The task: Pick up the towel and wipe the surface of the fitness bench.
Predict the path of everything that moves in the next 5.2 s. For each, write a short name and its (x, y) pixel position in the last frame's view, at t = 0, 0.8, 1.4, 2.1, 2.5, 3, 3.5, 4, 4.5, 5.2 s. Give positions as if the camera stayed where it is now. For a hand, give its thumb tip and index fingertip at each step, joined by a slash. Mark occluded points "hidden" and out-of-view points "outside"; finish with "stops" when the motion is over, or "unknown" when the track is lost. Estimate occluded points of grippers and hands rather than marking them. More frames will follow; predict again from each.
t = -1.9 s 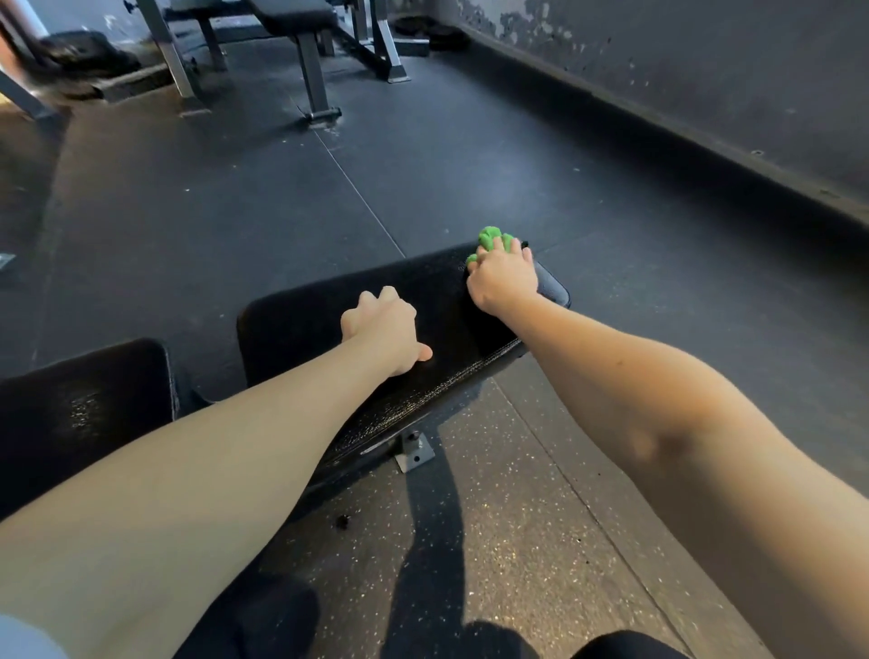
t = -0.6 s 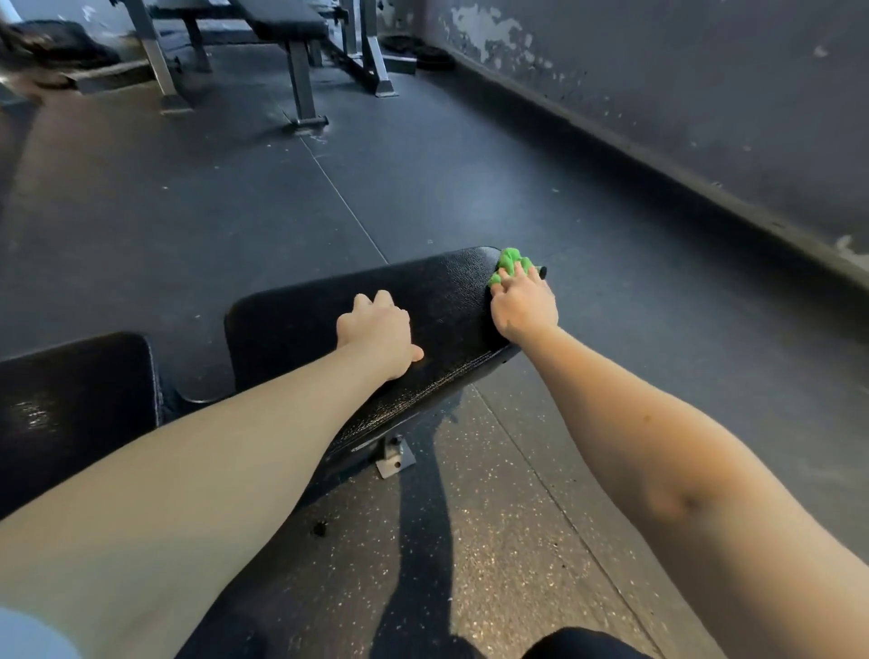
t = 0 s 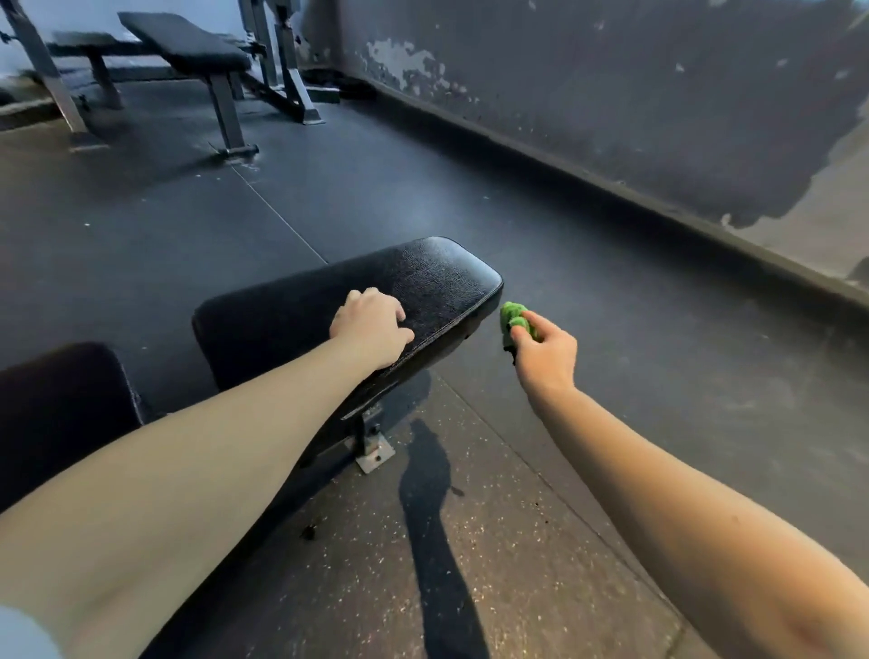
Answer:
green and gray towel: (515, 323) (490, 312) (482, 317) (471, 321) (438, 348) (458, 312) (405, 308) (330, 318) (290, 333) (384, 391)
left hand: (412, 330)/(403, 315) (426, 339)/(417, 328) (425, 340)/(416, 327) (413, 347)/(415, 331) (398, 355)/(398, 360) (356, 381)/(357, 388) (313, 391)/(321, 404) (257, 401)/(265, 401) (262, 405)/(257, 401) (319, 393)/(323, 392)
right hand: (514, 332)/(512, 317) (475, 319)/(481, 312) (471, 322)/(476, 318) (461, 330)/(465, 327) (429, 358)/(434, 357) (453, 320)/(451, 312) (428, 324)/(411, 318) (350, 327)/(328, 317) (322, 348)/(288, 336) (407, 394)/(385, 382)

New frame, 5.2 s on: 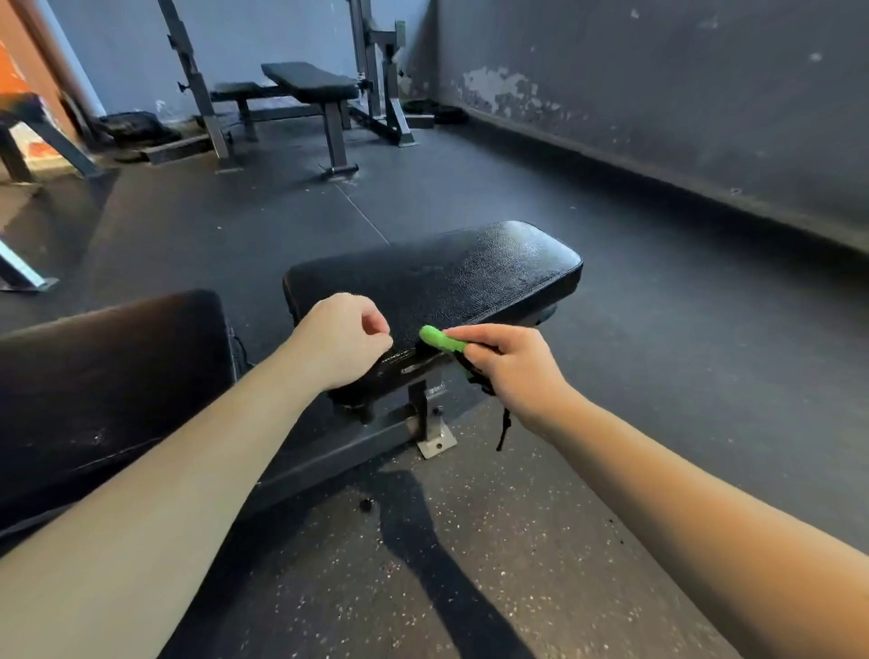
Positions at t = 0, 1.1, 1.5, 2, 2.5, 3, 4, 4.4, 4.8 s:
green and gray towel: (445, 344) (464, 388) (473, 390) (492, 318) (513, 322) (505, 319) (438, 356) (390, 391) (408, 377)
left hand: (383, 336)/(387, 335) (470, 375)/(461, 372) (460, 359)/(458, 349) (384, 347)/(386, 334) (375, 349)/(372, 333) (340, 365)/(346, 353) stops
right hand: (468, 349)/(447, 334) (485, 385)/(502, 380) (476, 383)/(483, 370) (494, 317)/(498, 320) (525, 323)/(536, 313) (498, 309)/(508, 312) (438, 352)/(446, 351) (391, 385)/(398, 382) (405, 371)/(412, 366)

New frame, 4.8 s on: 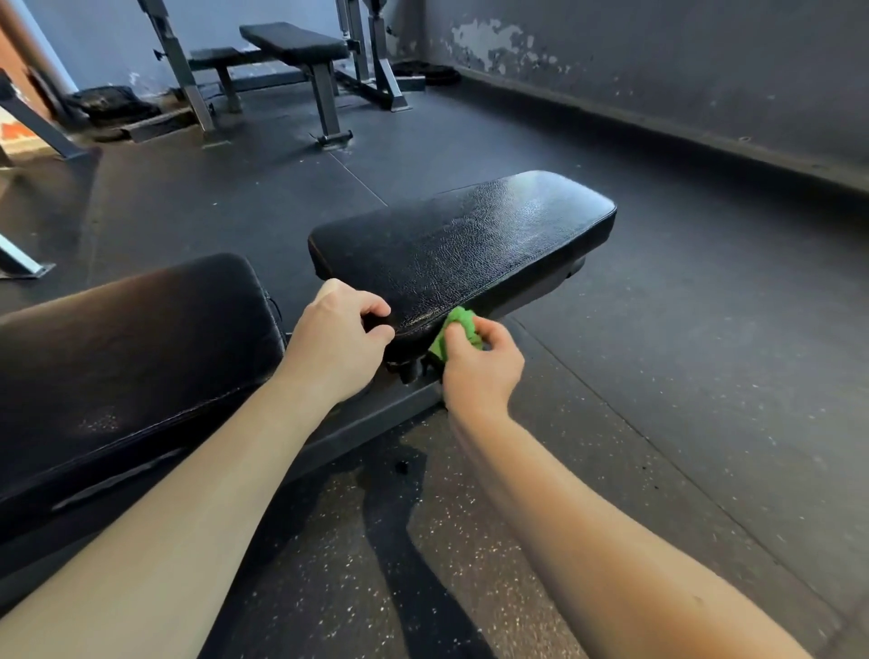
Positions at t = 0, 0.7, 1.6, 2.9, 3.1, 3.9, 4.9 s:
green and gray towel: (455, 332) (470, 321) (416, 345) (367, 360) (328, 288) (425, 381) (428, 356)
left hand: (385, 323)/(388, 308) (388, 323)/(386, 307) (377, 316)/(360, 299) (350, 338)/(334, 345) (298, 284)/(285, 284) (423, 376)/(415, 362) (386, 325)/(383, 308)
right hand: (452, 325)/(458, 320) (472, 311)/(477, 309) (414, 336)/(423, 346) (402, 351)/(382, 341) (452, 319)/(454, 281) (453, 349)/(470, 306) (426, 352)/(432, 341)

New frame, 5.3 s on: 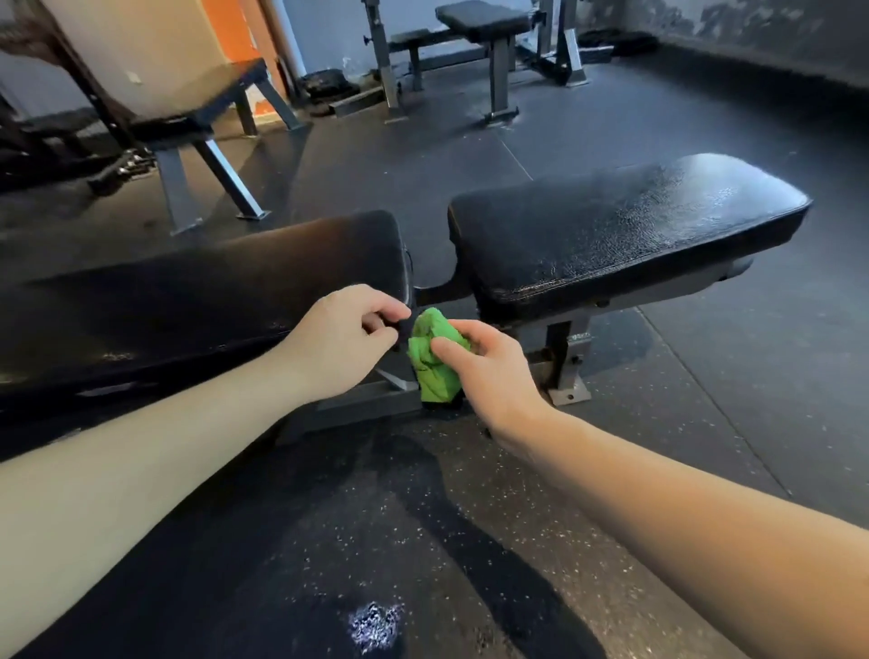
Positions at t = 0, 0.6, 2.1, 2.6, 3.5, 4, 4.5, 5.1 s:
green and gray towel: (434, 353) (363, 383) (400, 228) (417, 312) (393, 285) (364, 416) (330, 385) (256, 417)
left hand: (388, 325)/(409, 309) (345, 350)/(345, 346) (365, 312)/(357, 279) (361, 313)/(357, 286) (334, 319)/(335, 295) (337, 318)/(335, 298) (296, 343)/(306, 319) (246, 377)/(237, 390)
right hand: (436, 342)/(433, 329) (374, 372)/(367, 352) (409, 235)/(396, 226) (420, 307)/(402, 307) (385, 281)/(386, 274) (372, 396)/(364, 395) (355, 368)/(330, 362) (279, 417)/(306, 404)

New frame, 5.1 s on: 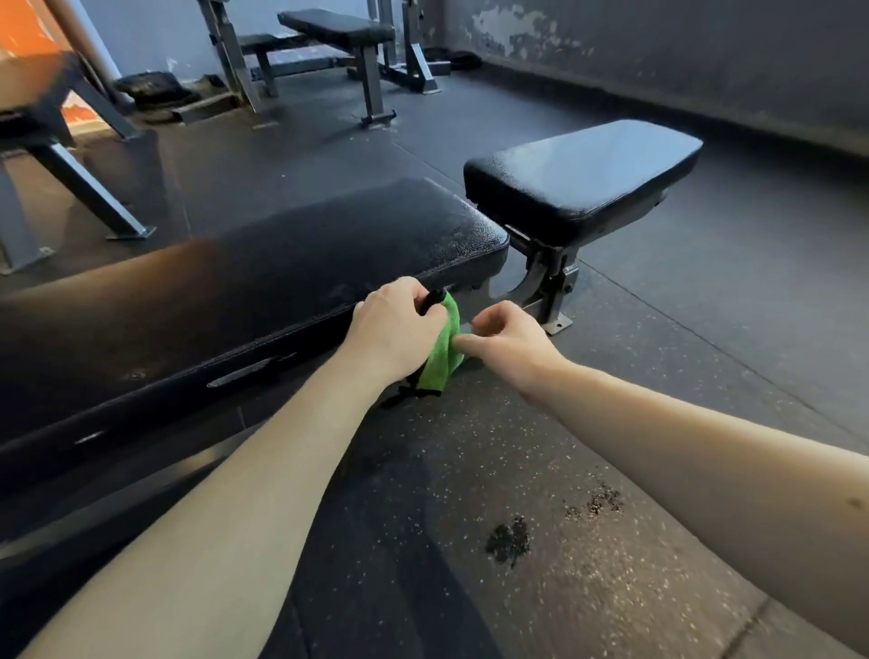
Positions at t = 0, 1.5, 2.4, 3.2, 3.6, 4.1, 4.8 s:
green and gray towel: (440, 345) (511, 261) (424, 304) (428, 305) (435, 301) (419, 300) (421, 341)
left hand: (440, 303)/(429, 318) (415, 267)/(415, 258) (387, 283)/(385, 275) (368, 287)/(366, 279) (354, 293)/(350, 289) (327, 302)/(327, 305) (414, 326)/(425, 295)
right hand: (457, 341)/(470, 327) (519, 244)/(515, 250) (432, 288)/(432, 291) (433, 285)/(430, 288) (439, 281)/(437, 283) (429, 284)/(423, 283) (446, 340)/(441, 300)

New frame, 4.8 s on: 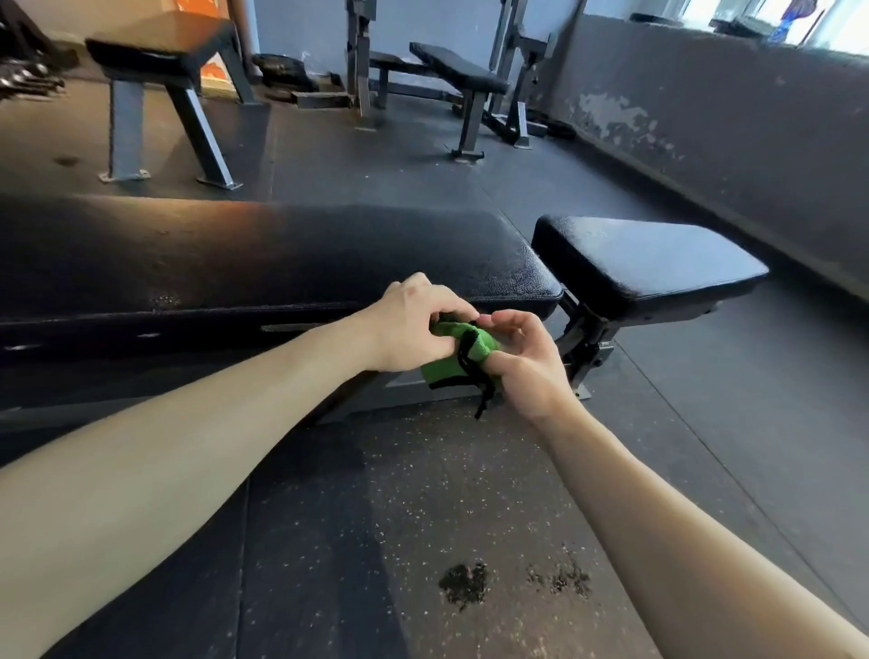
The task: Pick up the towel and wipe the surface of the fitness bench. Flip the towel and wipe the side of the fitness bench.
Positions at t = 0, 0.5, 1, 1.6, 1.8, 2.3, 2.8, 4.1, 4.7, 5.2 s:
green and gray towel: (460, 356) (445, 362) (473, 412) (473, 432) (469, 430) (456, 424) (443, 425) (421, 428) (427, 444) (440, 437)
left hand: (460, 339)/(478, 316) (463, 324)/(457, 330) (473, 422)/(465, 394) (470, 411)/(469, 418) (457, 405)/(455, 418) (447, 352)/(441, 377) (450, 358)/(443, 372) (424, 367)/(401, 373) (426, 419)/(438, 391) (430, 421)/(463, 388)
right hand: (482, 363)/(490, 326) (477, 366)/(472, 350) (487, 381)/(475, 391) (486, 392)/(472, 404) (486, 400)/(470, 405) (475, 441)/(477, 435) (483, 440)/(472, 440) (482, 468)/(476, 437) (461, 470)/(448, 473) (460, 455)/(458, 457)

